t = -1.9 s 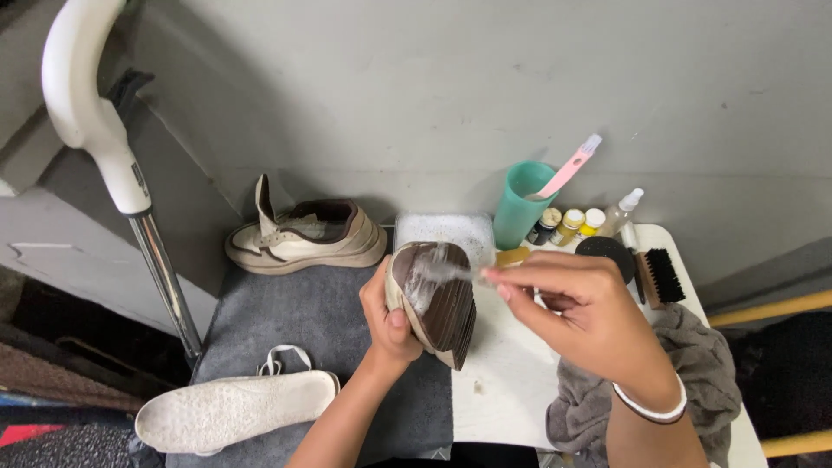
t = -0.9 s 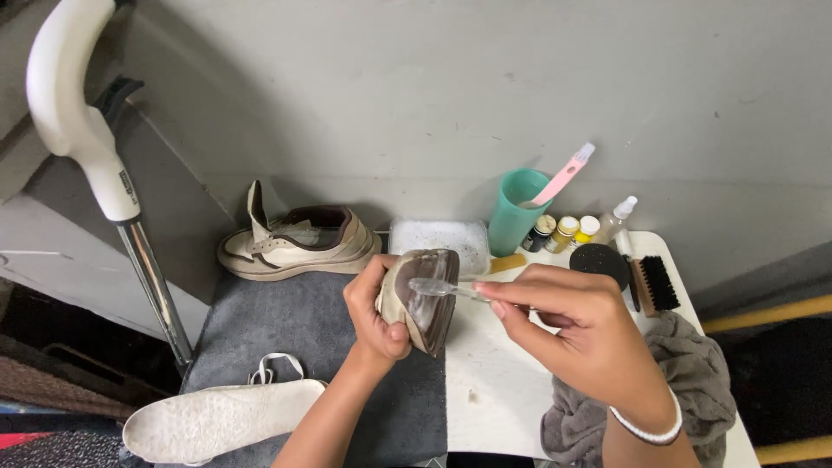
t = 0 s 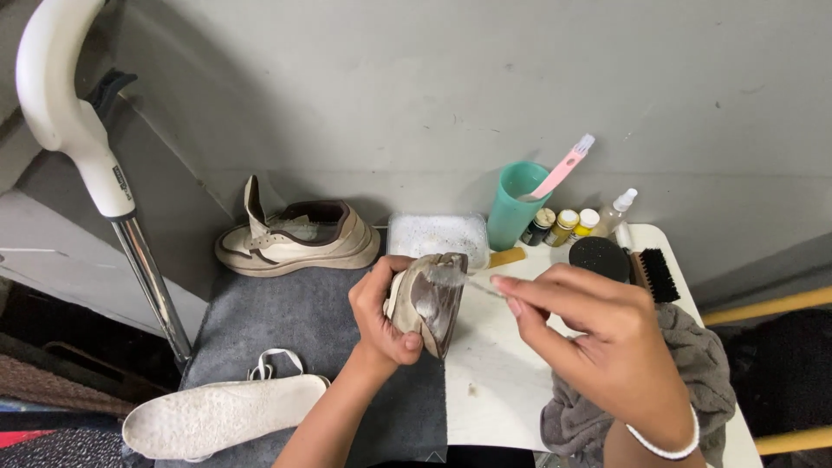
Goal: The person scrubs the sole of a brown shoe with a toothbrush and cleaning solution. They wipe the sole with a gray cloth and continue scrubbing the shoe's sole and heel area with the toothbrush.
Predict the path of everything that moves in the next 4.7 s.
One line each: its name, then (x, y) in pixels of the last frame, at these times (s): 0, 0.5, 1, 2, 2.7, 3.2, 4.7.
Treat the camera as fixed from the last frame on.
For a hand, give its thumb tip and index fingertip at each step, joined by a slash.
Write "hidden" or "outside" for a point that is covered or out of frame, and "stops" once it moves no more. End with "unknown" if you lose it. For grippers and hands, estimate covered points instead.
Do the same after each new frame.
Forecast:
beige and brown sneaker: (428, 302) (428, 306) (429, 306) (431, 306) (432, 305) (428, 311) (411, 291)
clear toothbrush: (484, 286) (471, 320) (479, 287) (466, 314) (477, 291) (469, 326) (452, 280)
left hand: (416, 342)/(419, 278) (417, 344)/(418, 280) (419, 350)/(421, 279) (421, 348)/(422, 279) (421, 349)/(422, 280) (419, 350)/(421, 282) (385, 322)/(397, 281)
right hand: (512, 309)/(492, 287) (506, 324)/(487, 300) (510, 309)/(492, 288) (503, 324)/(483, 300) (503, 318)/(487, 300) (504, 324)/(486, 300) (484, 305)/(465, 283)

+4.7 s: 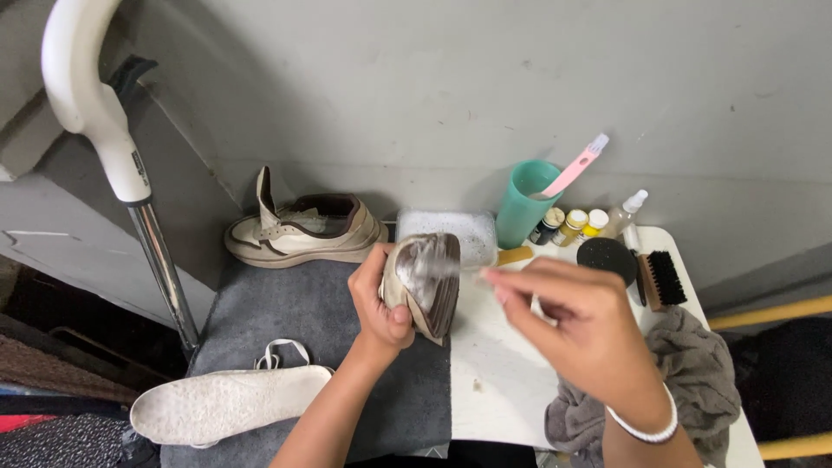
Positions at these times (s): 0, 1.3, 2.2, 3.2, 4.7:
beige and brown sneaker: (424, 283) (425, 287) (434, 300) (424, 296) (423, 295)
clear toothbrush: (468, 272) (465, 276) (474, 310) (461, 299) (456, 281)
left hand: (400, 312)/(408, 273) (407, 322)/(414, 274) (400, 328)/(434, 274) (389, 317)/(421, 278) (386, 316)/(422, 275)
right hand: (499, 298)/(480, 275) (498, 300)/(480, 276) (517, 308)/(491, 290) (502, 300)/(468, 285) (492, 276)/(460, 271)

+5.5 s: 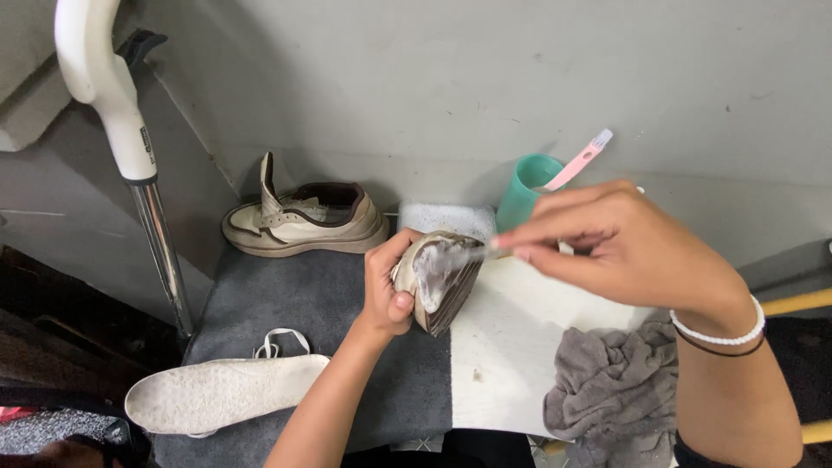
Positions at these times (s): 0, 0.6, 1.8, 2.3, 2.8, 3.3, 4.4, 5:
beige and brown sneaker: (438, 277) (440, 279) (459, 283) (460, 284) (467, 275) (487, 295) stops
clear toothbrush: (481, 252) (489, 264) (519, 275) (519, 292) (549, 261) (546, 311) (540, 297) (543, 307)
left hand: (404, 299)/(435, 259) (404, 296)/(432, 264) (462, 322)/(442, 262) (466, 324)/(440, 267) (484, 318)/(442, 242) (525, 336)/(450, 263) (525, 328)/(449, 263) (523, 328)/(446, 263)
right hand: (520, 249)/(489, 241) (518, 255)/(491, 248) (553, 295)/(531, 275) (560, 297)/(536, 279) (578, 294)/(563, 258) (578, 348)/(557, 303) (577, 355)/(558, 309) (580, 361)/(558, 313)

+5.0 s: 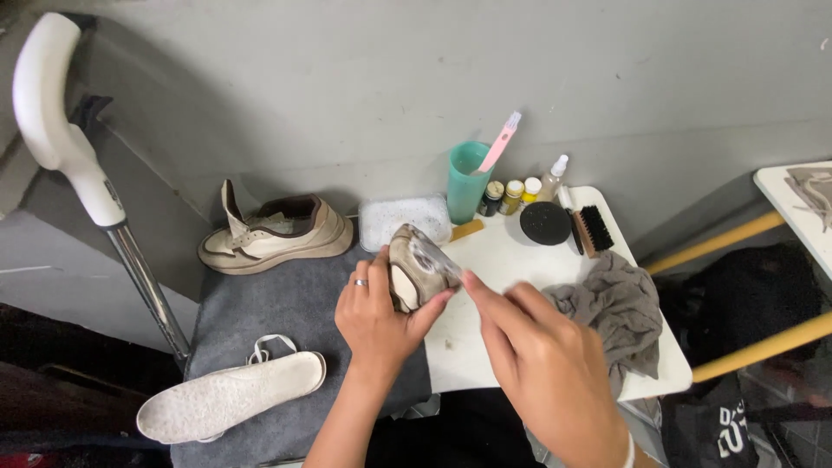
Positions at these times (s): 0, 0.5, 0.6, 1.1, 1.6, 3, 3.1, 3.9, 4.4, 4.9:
beige and brown sneaker: (420, 268) (421, 267) (422, 268) (424, 267) (427, 263) (422, 264) (424, 262) (422, 268) (420, 271) (403, 282)
clear toothbrush: (454, 270) (452, 262) (458, 274) (458, 269) (455, 260) (455, 269) (456, 262) (453, 270) (449, 271) (430, 277)
left hand: (453, 291)/(384, 250) (452, 293)/(386, 253) (453, 295)/(386, 253) (457, 294)/(391, 253) (461, 289)/(393, 247) (454, 287)/(388, 249) (453, 287)/(387, 250) (455, 292)/(386, 250) (449, 297)/(385, 255) (423, 316)/(376, 258)
right hand: (488, 307)/(464, 273) (484, 302)/(464, 265) (494, 313)/(471, 273) (490, 303)/(470, 268) (487, 297)/(466, 265) (490, 301)/(470, 268) (487, 297)/(469, 266) (483, 305)/(466, 273) (477, 298)/(460, 266) (458, 304)/(443, 268)

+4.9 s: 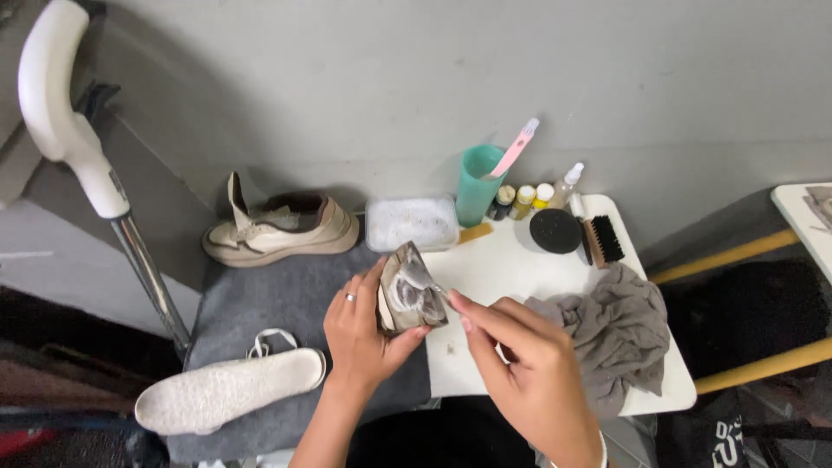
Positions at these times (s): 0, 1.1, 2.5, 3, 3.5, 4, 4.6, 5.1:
beige and brown sneaker: (411, 290) (404, 327) (397, 304) (385, 271) (383, 272) (382, 267) (384, 267) (390, 266)
clear toothbrush: (441, 290) (436, 340) (441, 286) (414, 268) (409, 274) (408, 269) (404, 273) (418, 259)
left hand: (430, 328)/(384, 263) (410, 375)/(383, 287) (396, 344)/(385, 270) (332, 276)/(383, 260) (326, 261)/(374, 259) (329, 253)/(373, 254) (331, 253)/(368, 258) (343, 262)/(387, 245)
right hand: (468, 319)/(455, 282) (458, 349)/(448, 334) (458, 317)/(447, 304) (439, 281)/(424, 276) (429, 279)/(417, 281) (427, 277)/(414, 282) (418, 277)/(412, 287) (431, 283)/(421, 265)

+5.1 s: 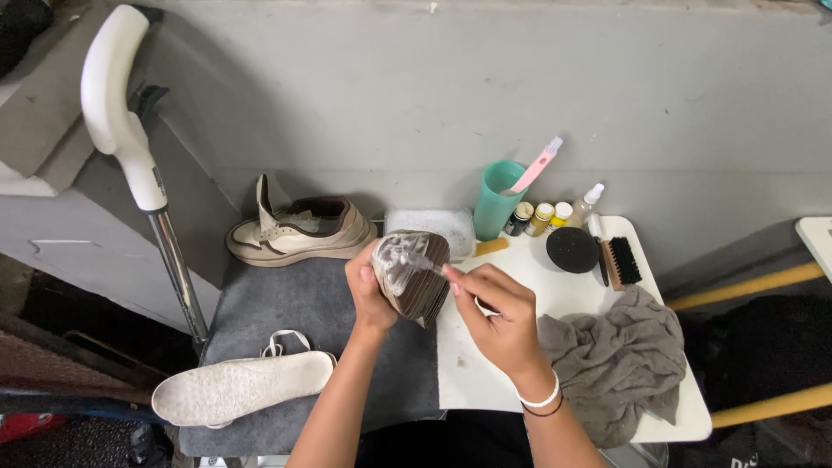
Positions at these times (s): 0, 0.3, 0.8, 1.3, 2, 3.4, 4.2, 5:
beige and brown sneaker: (411, 274) (413, 278) (412, 278) (413, 282) (417, 285) (426, 282) (422, 279) (421, 276)
clear toothbrush: (439, 269) (445, 274) (440, 286) (442, 280) (448, 284) (445, 277) (444, 283) (457, 274)
left hand: (366, 267)/(407, 254) (364, 259)/(406, 265) (365, 260)/(404, 267) (366, 264)/(403, 269) (375, 279)/(417, 261) (390, 277)/(428, 255) (380, 265)/(418, 256) (379, 262)/(415, 263)
right hand: (451, 293)/(442, 275) (460, 286)/(445, 284) (451, 289)/(446, 302) (457, 283)/(449, 292) (463, 297)/(453, 275) (478, 282)/(455, 264) (467, 290)/(458, 289) (470, 288)/(461, 268)

